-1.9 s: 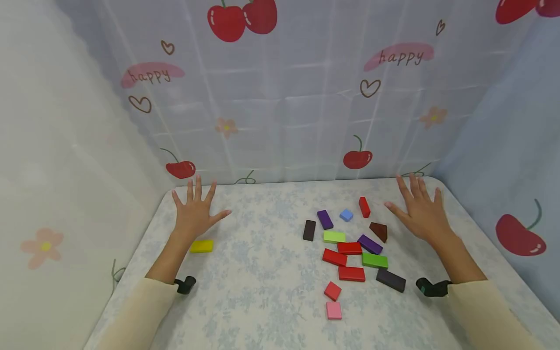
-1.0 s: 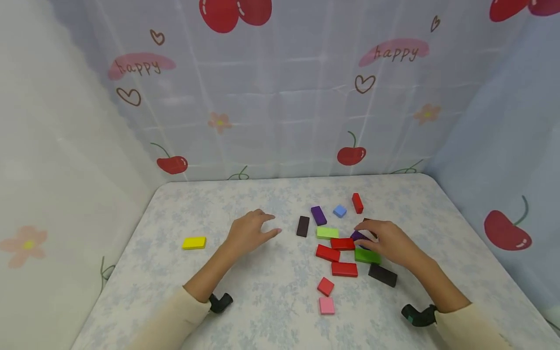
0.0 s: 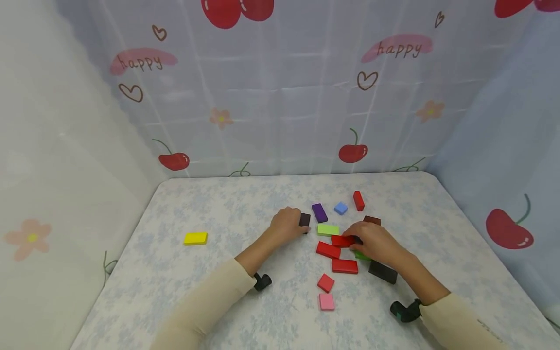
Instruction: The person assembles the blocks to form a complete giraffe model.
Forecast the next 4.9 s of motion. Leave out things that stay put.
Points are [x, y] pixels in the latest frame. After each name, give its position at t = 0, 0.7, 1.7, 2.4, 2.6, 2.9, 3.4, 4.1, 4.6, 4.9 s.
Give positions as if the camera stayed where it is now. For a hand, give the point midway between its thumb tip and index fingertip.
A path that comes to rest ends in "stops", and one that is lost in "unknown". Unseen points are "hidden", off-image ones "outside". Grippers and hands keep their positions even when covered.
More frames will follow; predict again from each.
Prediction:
dark brown rectangular block: [304, 222] [293, 227] [265, 248] [263, 249] stops
red rectangular block: [343, 241] [344, 237] [291, 266] [284, 275] [283, 274] [281, 273] [268, 266] [261, 261] stops
left hand: [307, 227] [290, 233] [262, 249] [262, 242] [263, 244] [262, 245] stops
right hand: [349, 244] [349, 241] [297, 269] [290, 278] [293, 279] [289, 275] [277, 268] [268, 262] [269, 262] [288, 256]

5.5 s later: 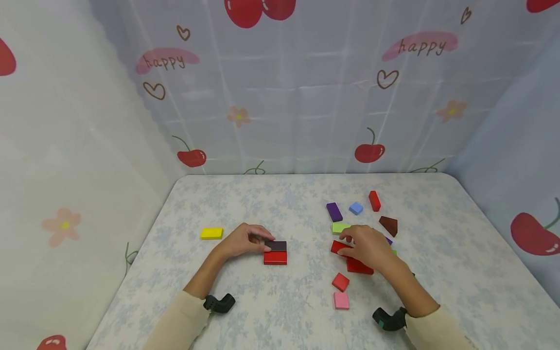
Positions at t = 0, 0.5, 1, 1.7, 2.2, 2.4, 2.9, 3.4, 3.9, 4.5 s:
red rectangular block: [342, 249] [338, 249] [332, 250] [315, 249] [303, 247] [300, 247] stops
right hand: [342, 248] [341, 250] [337, 250] [321, 251] [310, 249] [307, 248] [304, 248] [323, 240] [356, 262] [360, 267]

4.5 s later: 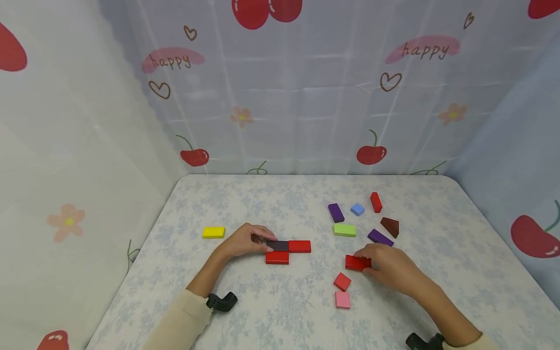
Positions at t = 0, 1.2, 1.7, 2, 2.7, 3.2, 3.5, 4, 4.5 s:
red rectangular block: [358, 262] [313, 270] [313, 269] [311, 268] [300, 258] stops
right hand: [362, 267] [317, 272] [321, 274] [318, 271] [308, 261] [307, 260] [307, 260] [316, 257] [348, 250]

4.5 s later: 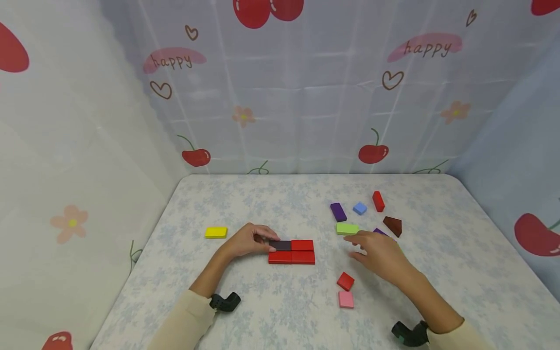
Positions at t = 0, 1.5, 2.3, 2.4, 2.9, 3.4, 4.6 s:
green rectangular block: hidden [374, 251] [360, 257] [354, 256] [312, 275] [298, 285] [275, 277]
right hand: [351, 250] [371, 254] [360, 259] [355, 258] [314, 280] [298, 290] [278, 286]

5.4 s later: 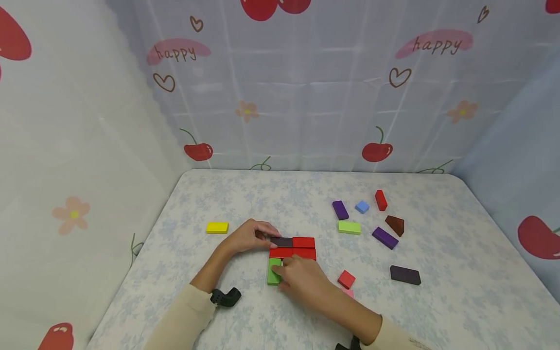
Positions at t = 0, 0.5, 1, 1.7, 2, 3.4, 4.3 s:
purple rectangular block: [385, 237] [385, 237] [383, 239] [380, 242] [379, 241] [317, 281] [312, 277]
right hand: [277, 280] [304, 272] [359, 241] [377, 244] [376, 245] [317, 285] [317, 285]

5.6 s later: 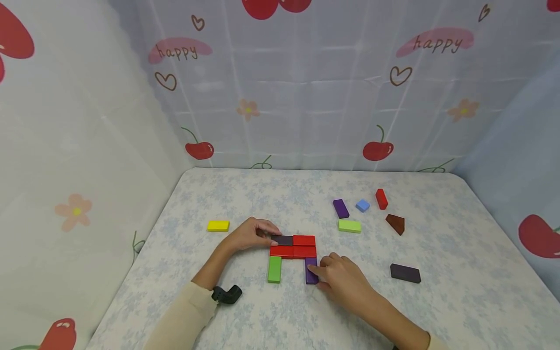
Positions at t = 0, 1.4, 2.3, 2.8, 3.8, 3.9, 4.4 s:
small red square block: hidden [345, 275] [323, 284] [294, 309] [285, 304] [284, 302] [275, 293]
right hand: [317, 278] [349, 279] [325, 288] [296, 312] [291, 309] [289, 307] [282, 299]

